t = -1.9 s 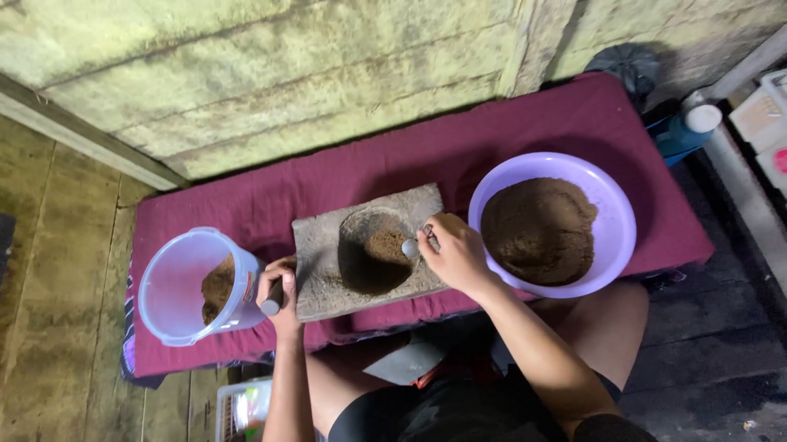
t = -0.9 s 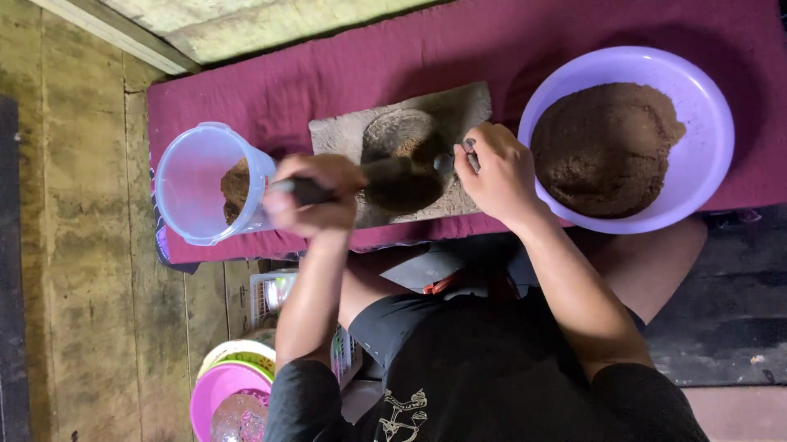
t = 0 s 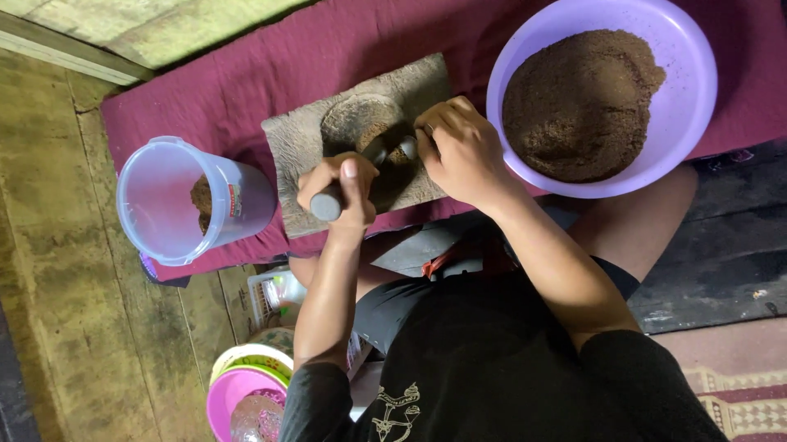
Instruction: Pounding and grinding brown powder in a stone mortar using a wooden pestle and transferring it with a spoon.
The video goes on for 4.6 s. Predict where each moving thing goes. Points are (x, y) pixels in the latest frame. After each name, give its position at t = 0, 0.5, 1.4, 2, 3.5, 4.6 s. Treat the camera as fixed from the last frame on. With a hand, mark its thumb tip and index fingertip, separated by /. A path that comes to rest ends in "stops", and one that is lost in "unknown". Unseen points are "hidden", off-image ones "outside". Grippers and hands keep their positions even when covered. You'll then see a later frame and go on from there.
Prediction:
dark wooden pestle: (354, 174) (353, 177) (352, 188) (333, 187) (304, 169) (308, 157)
metal spoon: (417, 142) (418, 140) (423, 105) (433, 115) (421, 128) (429, 129)
left hand: (342, 168)/(357, 196) (316, 173)/(346, 199) (351, 193)/(364, 203) (342, 188)/(360, 207) (310, 155)/(329, 185) (314, 132)/(333, 168)
right hand: (421, 130)/(422, 132) (420, 132)/(423, 135) (416, 118)/(417, 110) (421, 122)/(424, 104) (416, 129)/(418, 129) (419, 128)/(422, 127)

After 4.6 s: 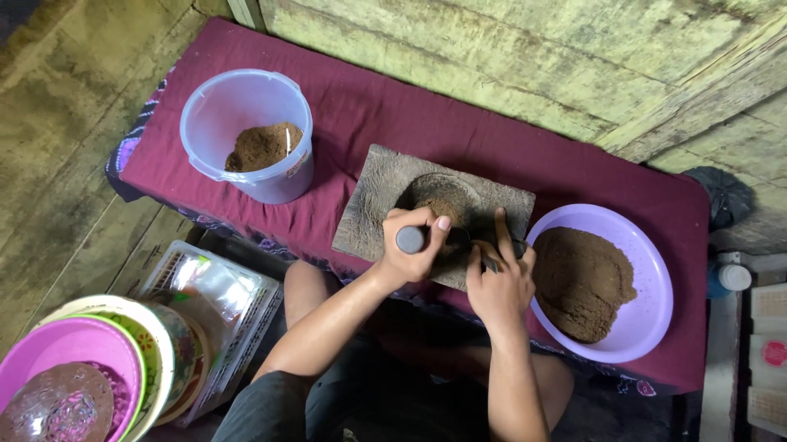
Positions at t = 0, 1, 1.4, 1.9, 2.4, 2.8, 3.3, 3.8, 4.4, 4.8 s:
dark wooden pestle: (423, 227) (442, 244) (452, 232) (476, 232) (480, 244) (473, 253) (449, 244) (459, 243) (460, 240) (466, 242)
metal spoon: (481, 255) (492, 251) (486, 243) (488, 246) (488, 246) (492, 246) (492, 240) (518, 175) (448, 142) (442, 154)
left hand: (446, 216)/(433, 247) (455, 226)/(444, 256) (467, 216)/(450, 246) (485, 216)/(469, 247) (487, 233)/(468, 260) (474, 238)/(459, 262) (452, 221)/(439, 253) (462, 221)/(451, 243) (453, 226)/(434, 246) (457, 227)/(435, 246)
right hand: (477, 250)/(474, 250) (486, 248)/(482, 250) (489, 246)/(486, 250) (491, 249)/(490, 252) (492, 249)/(490, 255) (494, 250)/(491, 254) (489, 246)/(492, 245) (521, 137)/(503, 137) (445, 143)/(461, 150) (433, 163)/(454, 162)

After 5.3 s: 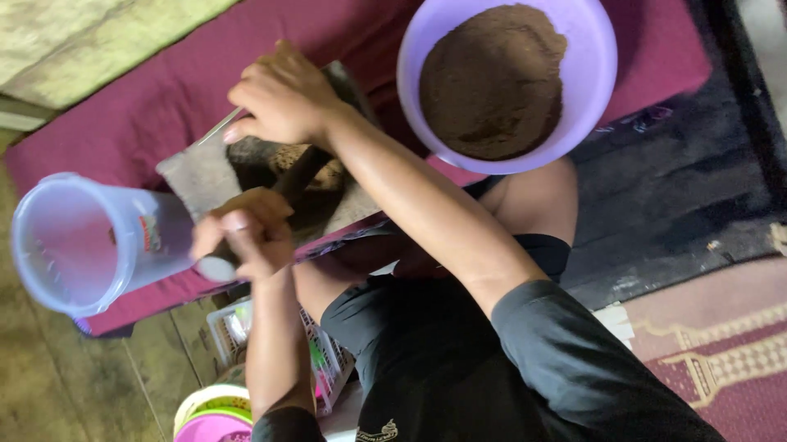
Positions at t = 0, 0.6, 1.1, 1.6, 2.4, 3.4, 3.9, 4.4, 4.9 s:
dark wooden pestle: (272, 205) (273, 206) (282, 212) (281, 209) (232, 234) (231, 233) (220, 233) (234, 215) (239, 204)
metal spoon: (226, 122) (236, 119) (231, 122) (225, 121) (230, 115) (246, 118) (247, 112) (245, 113) (236, 116)
left hand: (226, 227)/(244, 245) (252, 211)/(275, 224) (285, 208)/(298, 225) (253, 200)/(275, 227) (226, 226)/(248, 242) (242, 222)/(250, 245) (226, 219)/(241, 243) (237, 207)/(251, 229) (222, 193)/(251, 223)
right hand: (230, 140)/(254, 113) (236, 137)/(268, 113) (230, 141)/(259, 115) (225, 137)/(253, 112) (225, 132)/(259, 103) (231, 144)/(279, 116) (232, 139)/(277, 110) (229, 138)/(276, 112) (229, 135)/(266, 115)

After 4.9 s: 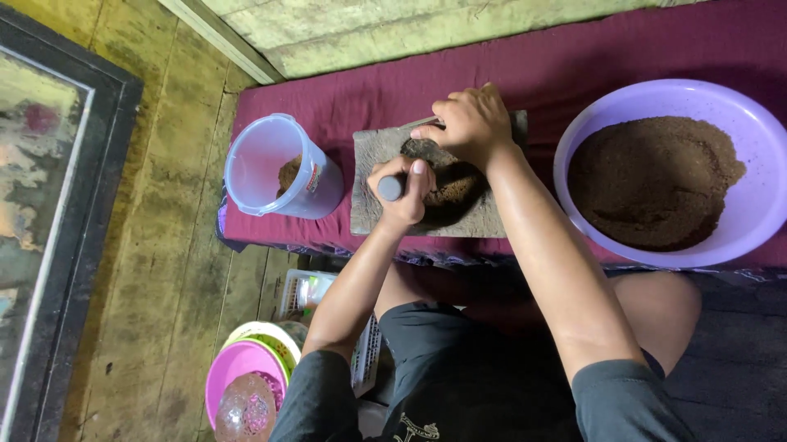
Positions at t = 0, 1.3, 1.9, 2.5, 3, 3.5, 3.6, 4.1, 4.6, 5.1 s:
dark wooden pestle: (419, 178) (413, 193) (426, 203) (431, 205) (445, 201) (451, 198) (450, 193) (432, 196) (426, 192) (409, 209)
metal spoon: (425, 120) (428, 120) (431, 119) (431, 118) (430, 119) (437, 121) (437, 120) (444, 118) (440, 108) (440, 111)
left hand: (415, 164)/(417, 197) (405, 171)/(404, 206) (398, 191)/(402, 222) (401, 193)/(402, 222) (416, 197)/(420, 222) (436, 194)/(442, 221) (449, 191)/(452, 211) (429, 199)/(437, 223) (441, 199)/(441, 222) (430, 228)/(434, 246)
right hand: (414, 131)/(445, 128) (418, 130)/(445, 124) (424, 129)/(446, 120) (425, 130)/(447, 117) (426, 132)/(447, 119) (430, 128)/(452, 121) (431, 128)/(455, 122) (434, 128)/(457, 120) (425, 122)/(458, 115) (431, 131)/(457, 114)

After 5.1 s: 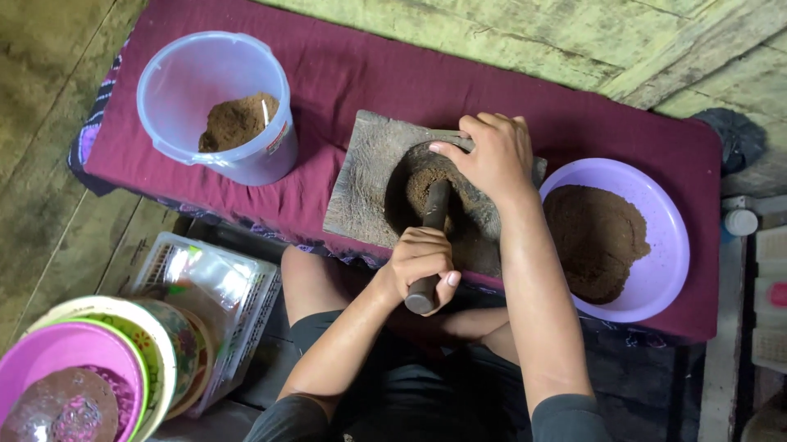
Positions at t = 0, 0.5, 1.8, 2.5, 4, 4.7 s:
dark wooden pestle: (430, 239) (423, 246) (425, 224) (424, 235) (462, 223) (467, 232)
left hand: (458, 270)/(443, 285) (453, 279)/(437, 291) (442, 207)/(432, 237) (456, 228)/(435, 252) (482, 213)/(462, 239) (488, 216)/(464, 250)

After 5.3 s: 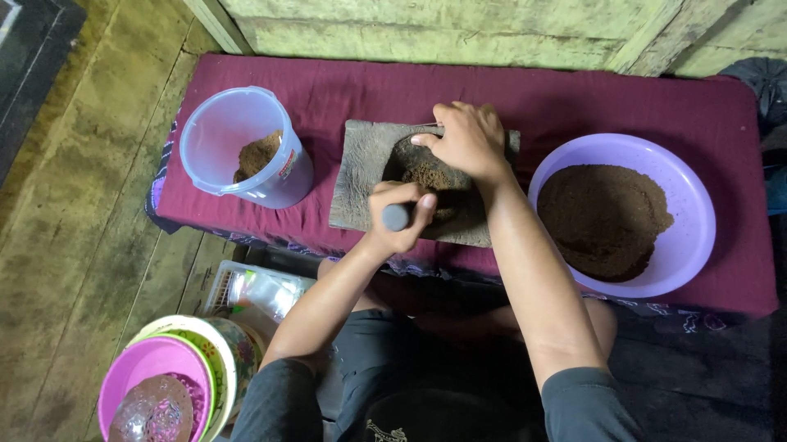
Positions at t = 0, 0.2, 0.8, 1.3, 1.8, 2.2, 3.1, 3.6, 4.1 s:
dark wooden pestle: (414, 206) (419, 202) (410, 198) (421, 200) (431, 201) (441, 199) (443, 202) (423, 211) (418, 208)
left hand: (432, 196)/(420, 224) (440, 194)/(424, 220) (430, 181)/(422, 211) (438, 191)/(425, 213) (449, 191)/(436, 211) (451, 191)/(441, 210) (448, 202)/(435, 217) (428, 211)/(421, 227) (423, 202)/(411, 223)
right hand: (417, 136)/(443, 136) (418, 138)/(443, 139) (416, 136)/(441, 135) (415, 136)/(447, 129) (415, 135)/(447, 127) (419, 137)/(451, 127) (424, 139)/(452, 126) stops

